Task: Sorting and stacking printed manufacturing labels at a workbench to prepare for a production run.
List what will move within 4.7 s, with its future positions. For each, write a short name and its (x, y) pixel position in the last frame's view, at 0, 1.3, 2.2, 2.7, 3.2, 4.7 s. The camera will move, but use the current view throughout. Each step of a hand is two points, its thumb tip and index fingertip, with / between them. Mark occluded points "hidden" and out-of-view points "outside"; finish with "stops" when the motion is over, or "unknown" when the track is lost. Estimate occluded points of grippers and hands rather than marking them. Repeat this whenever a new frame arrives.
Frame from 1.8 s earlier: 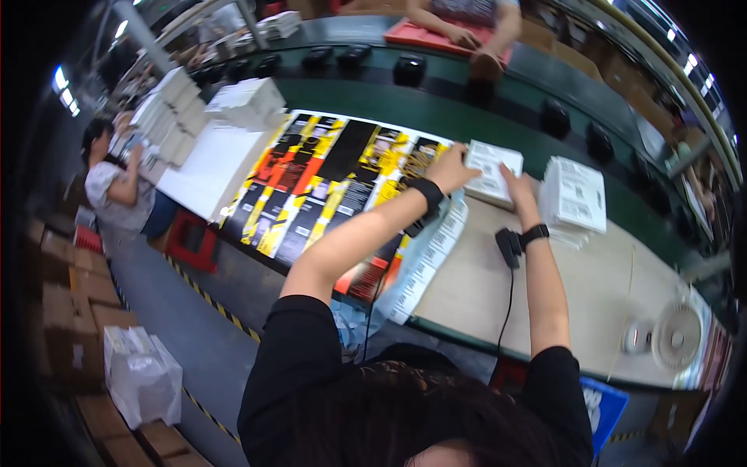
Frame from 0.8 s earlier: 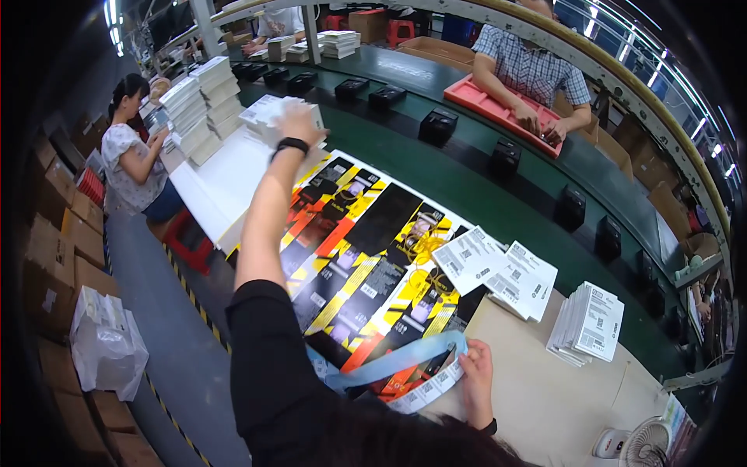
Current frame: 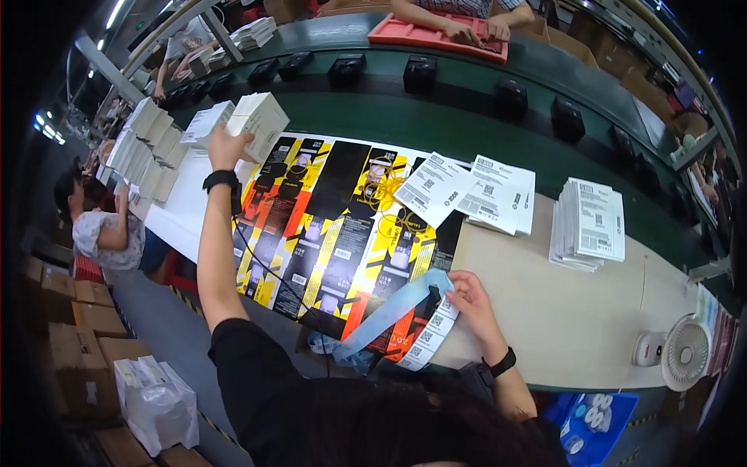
stack of QR-labeled flat white cartons: (500, 196) (500, 196) (502, 198) (505, 201) (508, 199) (506, 215)
thin batch of QR-labeled flat white cartons: (434, 189) (442, 192) (494, 185) (506, 194) (510, 194) hidden
blue-backed strip of QR stickers: (430, 309) (418, 305) (412, 308) (413, 309) (413, 310) (287, 326)
bundle of flat white cartons: (258, 125) (310, 213) (310, 213) (310, 213) (310, 213) (320, 210)
left hand: (251, 137)/(231, 127) (415, 226)/(434, 182) (498, 208)/(512, 184) (501, 201)/(477, 160) (490, 213)/(474, 164) (302, 214)/(268, 196)
right hand: (447, 293)/(448, 274) (436, 288)/(438, 269) (425, 294)/(424, 278) unknown

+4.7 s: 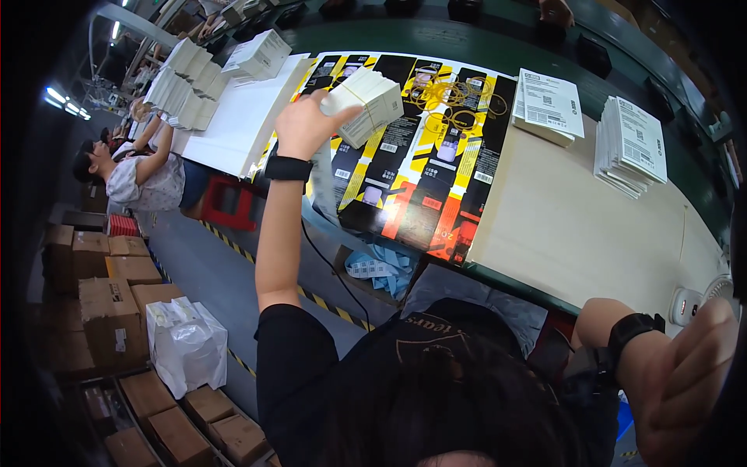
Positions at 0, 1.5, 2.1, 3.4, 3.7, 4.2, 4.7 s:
blue-backed strip of QR stickers: (324, 224) (348, 198) (348, 201) (430, 191) (437, 186) (459, 187) hidden
bundle of flat white cartons: (364, 105) (448, 229) (448, 234) (470, 202) (523, 238) (510, 218) (510, 216)
left hand: (347, 103)/(313, 93) (419, 249)/(423, 200) (417, 252)/(423, 203) (440, 229)/(440, 174) (503, 249)/(510, 207) (475, 223)/(492, 175) unknown
right hand: (664, 402)/(664, 386) (489, 278)/(521, 265) (503, 279)/(513, 273) (507, 209)/(498, 131) (519, 267)/(523, 221) (522, 263)/(523, 230) (522, 261)/(523, 228)

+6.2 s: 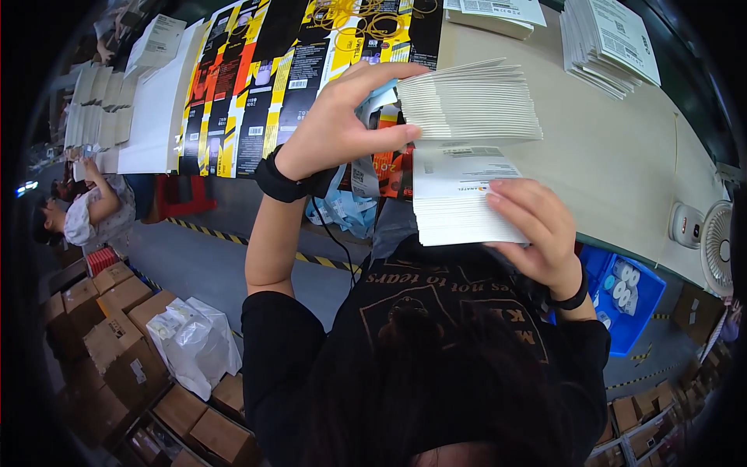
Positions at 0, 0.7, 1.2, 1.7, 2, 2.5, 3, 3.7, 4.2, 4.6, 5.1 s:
blue-backed strip of QR stickers: (376, 107) (374, 105) (375, 106) (375, 107) (376, 107) (376, 107) (378, 106) (379, 105) (376, 109) (397, 118) (302, 145)
bundle of flat white cartons: (469, 105) (469, 104) (470, 105) (468, 103) (469, 104) (468, 102) (469, 102) (471, 102) (467, 100) (473, 113) (337, 35)
half bundle of flat white cartons: (469, 201) (469, 191) (470, 191) (471, 173) (472, 171) (471, 168) (472, 170) (473, 180) (470, 191) (476, 193) (500, 150)
right hand: (489, 239)/(491, 193) (484, 229)/(497, 177) (483, 230)/(495, 181) (484, 214)/(496, 162) (483, 210)/(498, 157) (481, 208)/(502, 162) (485, 212)/(508, 177) (487, 216)/(503, 183) (487, 229)/(499, 183) (483, 218)/(491, 173) (497, 155)/(501, 124)

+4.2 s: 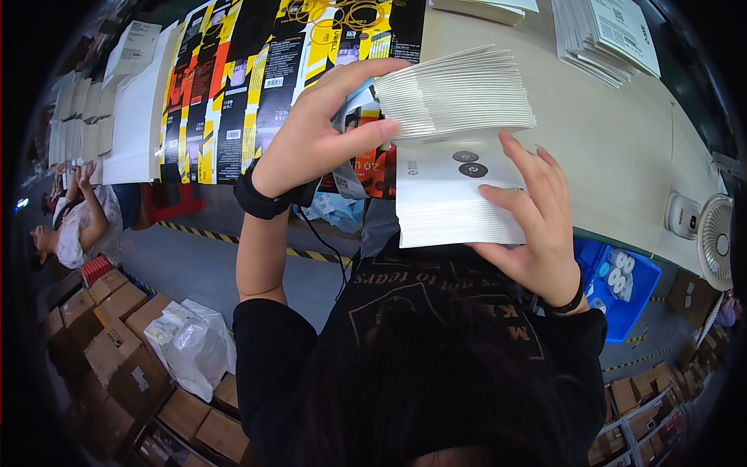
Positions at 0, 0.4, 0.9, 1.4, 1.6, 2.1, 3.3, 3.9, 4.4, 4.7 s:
blue-backed strip of QR stickers: (355, 110) (380, 117) (280, 152) (221, 79) (263, 118) (337, 191) (444, 216) (446, 200) (442, 204) (468, 218)
bundle of flat white cartons: (455, 96) (461, 108) (308, 30) (275, 51) (263, 60) (244, 75) stops
half bundle of flat white cartons: (460, 201) (464, 196) (487, 142) (466, 123) (469, 107) (355, 127) (470, 138) stops
left hand: (398, 139)/(401, 69) (413, 143)/(411, 90) (281, 52)/(255, 27) (275, 28)/(262, 26) (330, 21)/(287, 24) (340, 159)/(318, 126) (468, 198)/(463, 156) (434, 174)/(464, 168) (431, 173)/(443, 143) (480, 220)/(491, 170)
right hand: (479, 232)/(491, 185) (475, 219)/(482, 173) (488, 152)/(492, 118) (476, 123)/(469, 98) (469, 123)/(481, 90) (371, 120)/(380, 99) (545, 210)/(566, 176) (462, 227)/(459, 209) (470, 221)/(471, 215) (491, 220)/(490, 204)

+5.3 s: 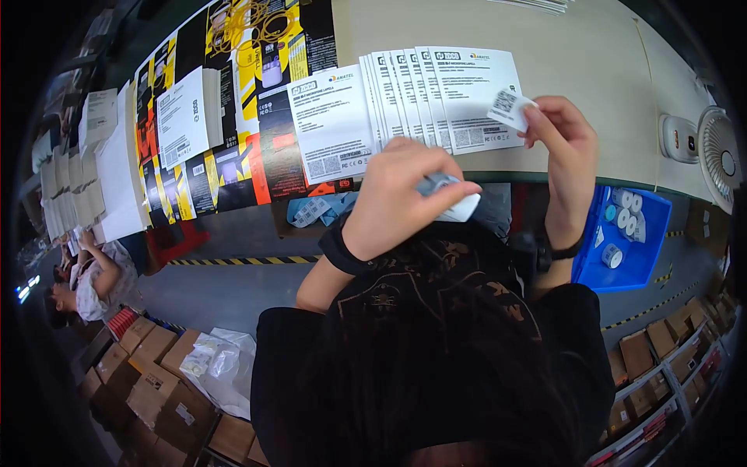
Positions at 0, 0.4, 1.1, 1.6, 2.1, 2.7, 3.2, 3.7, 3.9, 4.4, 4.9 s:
blue-backed strip of QR stickers: (451, 198) (464, 199) (463, 199) (461, 198) (460, 197) (456, 185) (451, 173) hidden hidden hidden (446, 222)
single flat white printed carton: (479, 99) (479, 99) (479, 99) (479, 99) (469, 96) (515, 113) (549, 117) stops
white QR code sticker: (510, 107) (482, 105) (481, 104) (473, 97) (469, 94) (511, 107) (549, 121) stops
left hand: (468, 190)/(454, 169) (481, 188)/(462, 184) (478, 189)/(461, 184) (479, 186)/(459, 181) (480, 188)/(459, 182) (468, 174)/(450, 173) (466, 160)/(467, 144) (419, 234)/(427, 204) (393, 163)/(393, 139) (405, 158)/(403, 143) (446, 251)/(461, 240)
right hand: (527, 110)/(524, 107) (492, 96)/(494, 101) (488, 98)/(491, 101) (463, 96)/(510, 89) (482, 85)/(512, 78) (495, 139)/(494, 92) (482, 172)/(480, 164) (515, 221)/(492, 193) (509, 205)/(492, 186) (487, 212)/(474, 186) (473, 247)/(459, 202)

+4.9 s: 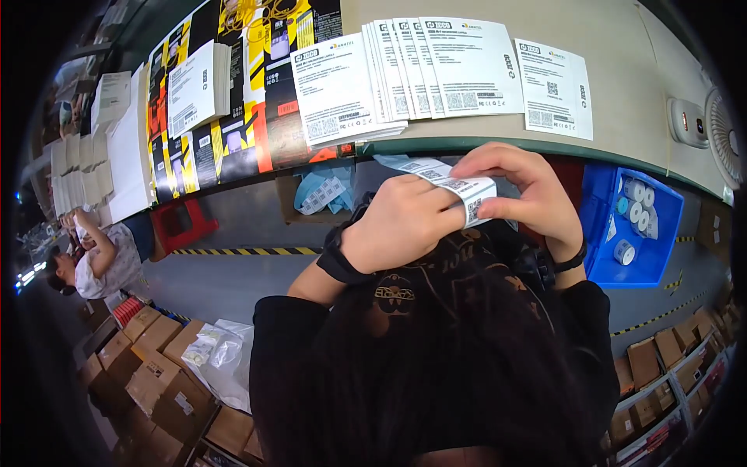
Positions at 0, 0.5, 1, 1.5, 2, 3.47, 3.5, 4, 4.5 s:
blue-backed strip of QR stickers: (449, 184) (447, 165) (447, 124) (454, 130) (459, 143) (464, 149) (464, 150) (468, 130) (470, 134)
white QR code sticker: hidden (477, 211) (454, 141) (462, 136) (463, 125) (505, 38) (504, 39) (523, 13) (529, 11)
white QR code sticker: hidden (459, 182) hidden hidden hidden (466, 126) (466, 127) (510, 65) (495, 80)
left hand: (450, 219)/(466, 206) (438, 153)/(447, 115) (453, 140)/(456, 110) (463, 134)/(462, 112) (467, 142)/(446, 145) (484, 140)/(468, 124) (485, 140)/(468, 124) (482, 132)/(472, 128) (477, 133)/(458, 138)
right hand: (479, 210)/(463, 162) (498, 213)/(489, 199) (473, 171)/(471, 154) (477, 147)/(482, 126) (482, 136)/(486, 121) (494, 117)/(518, 57) (493, 117)/(517, 57) (511, 85)/(533, 35) (512, 77)/(532, 28)

